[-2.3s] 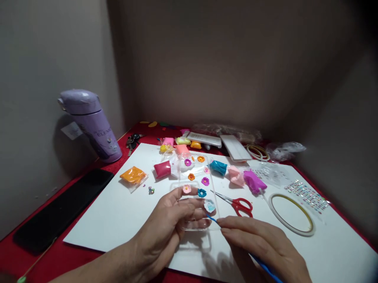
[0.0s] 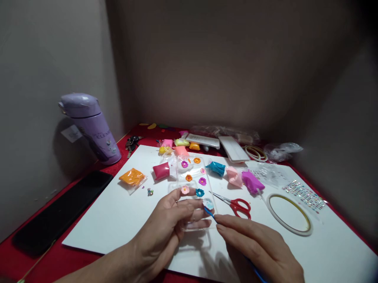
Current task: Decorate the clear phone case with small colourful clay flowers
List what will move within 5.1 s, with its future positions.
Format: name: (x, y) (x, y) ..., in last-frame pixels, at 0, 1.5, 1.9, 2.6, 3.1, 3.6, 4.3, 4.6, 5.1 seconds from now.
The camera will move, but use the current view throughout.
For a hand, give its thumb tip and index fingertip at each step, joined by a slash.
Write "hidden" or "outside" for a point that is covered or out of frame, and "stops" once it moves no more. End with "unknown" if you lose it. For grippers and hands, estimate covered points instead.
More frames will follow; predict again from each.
clear phone case with clay flowers: (196, 189) (205, 200) (205, 201) (207, 204) (207, 205) (208, 206) (204, 200) stops
blue clay sculpting tool: (215, 219) (248, 207) (244, 204) (238, 202) (237, 203) (236, 203) (240, 201) stops
left hand: (202, 204)/(198, 191) (208, 222)/(206, 205) (209, 222)/(205, 203) (209, 224)/(202, 203) (207, 225)/(201, 202) (207, 225)/(200, 202) (208, 220)/(201, 200) (205, 217)/(201, 199) (205, 217)/(201, 198)
right hand: (236, 243)/(219, 230) (242, 211)/(233, 205) (241, 206)/(233, 202) (235, 203)/(232, 199) (235, 202)/(230, 201) (234, 202)/(231, 202) (239, 202)/(236, 199) stops

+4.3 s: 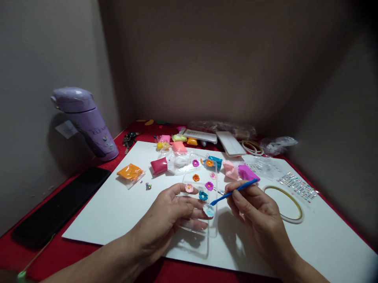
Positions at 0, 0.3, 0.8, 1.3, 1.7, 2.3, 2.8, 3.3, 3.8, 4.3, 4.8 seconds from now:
clear phone case with clay flowers: (200, 192) (198, 191) (198, 190) (198, 189) (196, 188) (195, 187) (196, 187) (194, 186) (194, 184) (188, 180) (189, 181)
blue clay sculpting tool: (234, 191) (235, 190) (236, 190) (235, 190) (236, 191) (234, 191) (232, 191) (231, 190) (231, 192) (234, 195) (226, 231)
left hand: (203, 210)/(197, 192) (200, 207)/(197, 191) (201, 207)/(197, 190) (200, 205)/(195, 189) (198, 204)/(193, 188) (197, 203)/(191, 189) (200, 200)/(192, 188) (197, 201)/(192, 187) (196, 199)/(191, 186) (199, 202)/(190, 186) (201, 201)/(195, 184)
right hand: (233, 192)/(231, 190) (234, 189)/(232, 187) (233, 190)/(231, 189) (233, 190)/(231, 189) (235, 188)/(233, 190) (233, 189)/(231, 189) (230, 189)/(230, 190) (228, 188)/(229, 190) (229, 189)/(229, 192) (231, 195)/(231, 196) (226, 228)/(217, 224)

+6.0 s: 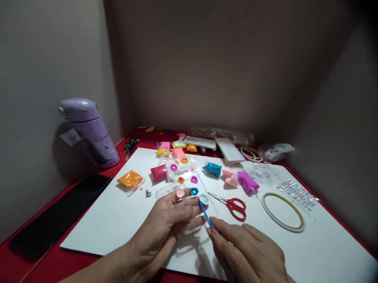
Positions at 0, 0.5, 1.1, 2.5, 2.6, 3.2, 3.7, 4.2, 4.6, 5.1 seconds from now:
clear phone case with clay flowers: (188, 189) (188, 187) (188, 188) (188, 188) (188, 188) (189, 189) (194, 195) (198, 201) stops
blue clay sculpting tool: (215, 237) (223, 241) (228, 237) (233, 239) (234, 239) (238, 235) (247, 205) (235, 201) (232, 201) (232, 201)
left hand: (202, 209)/(195, 192) (199, 207)/(191, 191) (199, 208)/(192, 193) (198, 208)/(191, 191) (198, 209)/(191, 191) (197, 209)/(191, 191) (204, 216)/(200, 199) (201, 225)/(198, 202) (204, 224)/(198, 201) (203, 224)/(197, 199)
right hand: (224, 251)/(210, 232) (225, 240)/(217, 238) (227, 233)/(219, 232) (230, 236)/(223, 233) (230, 236)/(224, 234) (231, 231)/(228, 230) (242, 205)/(240, 199) (232, 201)/(233, 195) (229, 200)/(228, 193) (230, 201)/(229, 195)

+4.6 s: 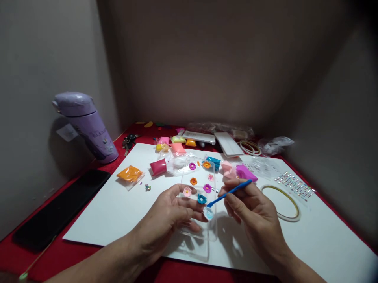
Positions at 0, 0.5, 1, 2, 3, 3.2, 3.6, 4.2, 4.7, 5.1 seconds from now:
clear phone case with clay flowers: (198, 194) (197, 194) (199, 195) (194, 188) (192, 186) (191, 186) (192, 186) (192, 187) (191, 185) (190, 184)
blue clay sculpting tool: (230, 193) (230, 192) (227, 193) (236, 191) (236, 192) (238, 192) (236, 193) (234, 193) stops
left hand: (202, 215)/(196, 193) (201, 215)/(195, 191) (202, 217)/(196, 192) (204, 206)/(196, 190) (203, 204)/(196, 188) (201, 204)/(195, 189) (200, 205)/(194, 189) (201, 204)/(195, 189) (200, 203)/(194, 188) (200, 199)/(195, 187)
right hand: (227, 192)/(226, 185) (228, 193)/(227, 187) (226, 192)/(226, 187) (234, 192)/(234, 188) (233, 193)/(234, 189) (236, 191)/(237, 188) (233, 192)/(234, 190) (231, 193)/(232, 191) (230, 193)/(230, 191) (231, 195)/(232, 194)

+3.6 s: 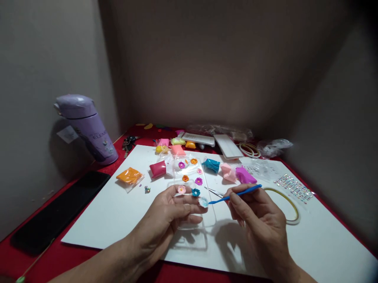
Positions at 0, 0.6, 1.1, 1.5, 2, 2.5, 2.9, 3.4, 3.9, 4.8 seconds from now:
blue clay sculpting tool: (235, 195) (234, 195) (233, 196) (234, 198) (225, 240) (220, 237) (218, 237) (212, 240) stops
left hand: (200, 207)/(194, 191) (200, 206)/(194, 191) (200, 205)/(194, 190) (199, 201)/(194, 190) (198, 202)/(195, 187) (200, 203)/(196, 188) (202, 203)/(197, 188) (201, 205)/(196, 193) (202, 208)/(198, 196) (205, 211)/(199, 198)
right hand: (232, 194)/(233, 192) (231, 195)/(232, 194) (229, 195)/(230, 193) (231, 197)/(231, 197) (224, 242)/(217, 239) (224, 238)/(214, 235) (220, 241)/(212, 233) (230, 247)/(210, 241) (217, 240)/(209, 236) (216, 234)/(211, 234)

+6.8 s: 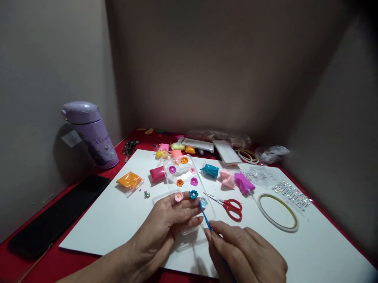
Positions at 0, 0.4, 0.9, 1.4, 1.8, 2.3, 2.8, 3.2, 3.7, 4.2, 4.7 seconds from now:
clear phone case with clay flowers: (188, 191) (188, 192) (188, 192) (188, 191) (188, 191) (188, 192) (188, 192) (189, 194) (190, 197) (191, 200) (189, 195)
blue clay sculpting tool: (216, 242) (212, 244) (211, 243) (213, 243) (215, 247) (219, 246) (225, 237) (231, 232) (231, 229) (231, 227) (233, 219)
left hand: (200, 210)/(194, 195) (201, 211)/(196, 197) (200, 210)/(196, 195) (200, 211)/(194, 196) (197, 209)/(190, 192) (196, 211)/(191, 193) (193, 212)/(191, 194) (190, 213)/(190, 193) stops
right hand: (215, 235)/(211, 237) (212, 237)/(208, 238) (211, 237)/(208, 239) (212, 236)/(208, 238) (215, 239)/(214, 248) (215, 239)/(213, 242) (222, 232)/(218, 236) (227, 229)/(223, 233) (231, 228)/(229, 231) (232, 225)/(232, 229) (239, 215)/(235, 223)

